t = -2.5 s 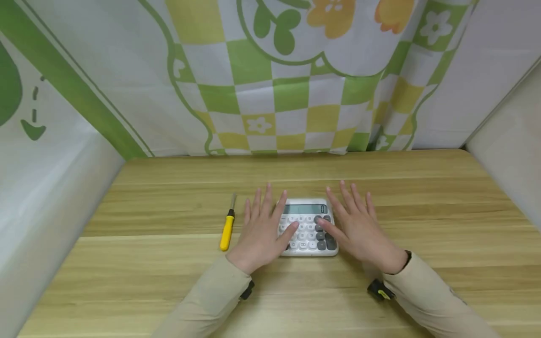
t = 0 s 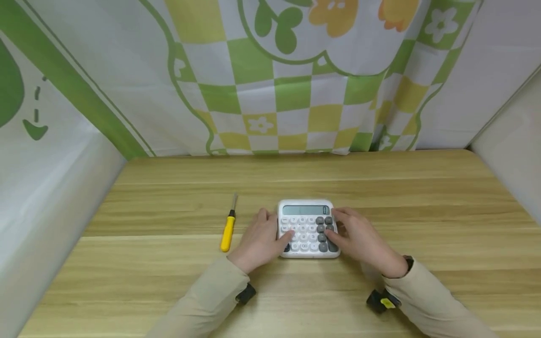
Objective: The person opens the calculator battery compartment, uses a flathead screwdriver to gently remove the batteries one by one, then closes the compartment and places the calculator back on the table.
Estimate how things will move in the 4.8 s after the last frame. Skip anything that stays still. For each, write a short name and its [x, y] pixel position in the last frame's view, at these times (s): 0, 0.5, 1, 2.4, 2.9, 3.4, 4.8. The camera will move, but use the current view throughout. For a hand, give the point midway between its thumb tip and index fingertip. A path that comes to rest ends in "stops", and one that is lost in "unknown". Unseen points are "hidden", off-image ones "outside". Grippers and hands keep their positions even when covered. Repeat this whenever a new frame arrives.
white calculator: [308, 229] [308, 229] [307, 228] [307, 223] [310, 223] [307, 222] [309, 215]
left hand: [279, 225] [280, 227] [281, 222] [273, 207] [282, 212] [293, 216] [303, 214]
right hand: [320, 219] [321, 219] [321, 219] [312, 220] [311, 218] [307, 217] [307, 213]

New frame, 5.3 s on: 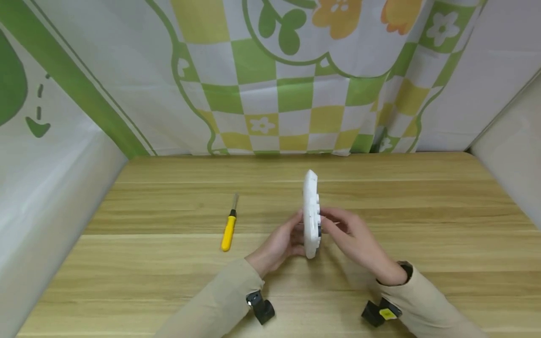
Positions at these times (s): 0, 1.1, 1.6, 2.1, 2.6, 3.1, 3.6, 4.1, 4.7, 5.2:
left hand: [300, 215] [295, 212] [294, 214] [288, 214] [283, 212] [282, 211] [281, 212] [281, 212] [280, 215] [280, 218]
right hand: [308, 213] [319, 204] [320, 204] [322, 205] [327, 204] [329, 206] [330, 207] [329, 210] [329, 211] [325, 215]

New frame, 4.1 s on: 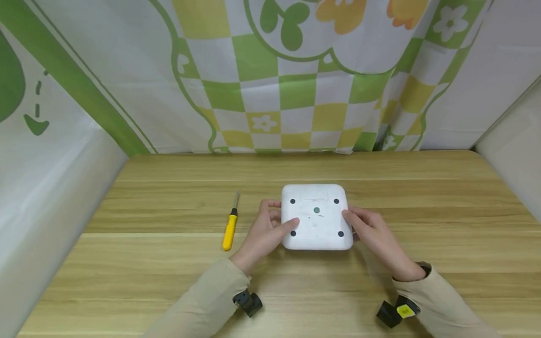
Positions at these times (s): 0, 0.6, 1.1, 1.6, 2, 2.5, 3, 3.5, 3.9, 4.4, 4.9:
white calculator: [316, 218] [316, 220] [315, 223] [313, 225] stops
small white battery cover: [315, 202] [315, 204] [314, 207] [312, 210] stops
left hand: [283, 211] [282, 215] [282, 218] [282, 221] stops
right hand: [332, 209] [331, 210] [328, 214] [327, 218] stops

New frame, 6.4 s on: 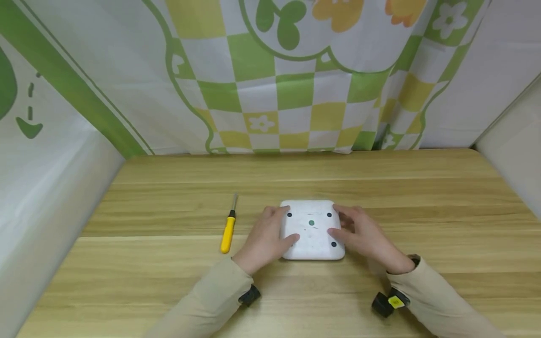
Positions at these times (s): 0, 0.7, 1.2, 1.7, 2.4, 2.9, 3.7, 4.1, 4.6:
right hand: [323, 217] [312, 217] [306, 214] [302, 211] [298, 209] [302, 214] [301, 213] [299, 212] [299, 207]

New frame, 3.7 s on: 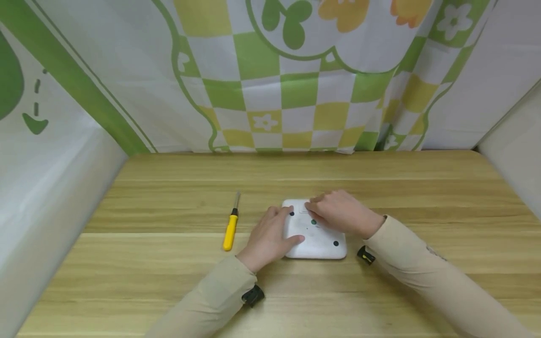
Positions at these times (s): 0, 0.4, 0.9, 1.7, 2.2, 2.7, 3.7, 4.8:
small white battery cover: [309, 208] [309, 207] [309, 201] [309, 201] [309, 199] [314, 199] [336, 199] [353, 206]
right hand: [304, 212] [301, 211] [302, 206] [302, 202] [304, 202] [311, 200] [330, 199] [347, 206]

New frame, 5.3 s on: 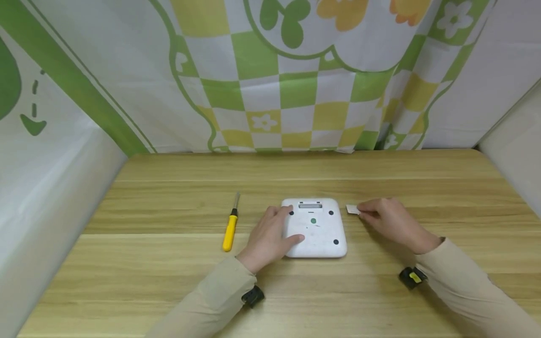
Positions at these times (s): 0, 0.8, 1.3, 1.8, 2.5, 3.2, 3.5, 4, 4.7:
left hand: [290, 220] [290, 220] [290, 220] [290, 220] [290, 220] [288, 221] [283, 222] [250, 215] [231, 211]
right hand: [350, 211] [351, 213] [333, 215] [321, 223] unknown

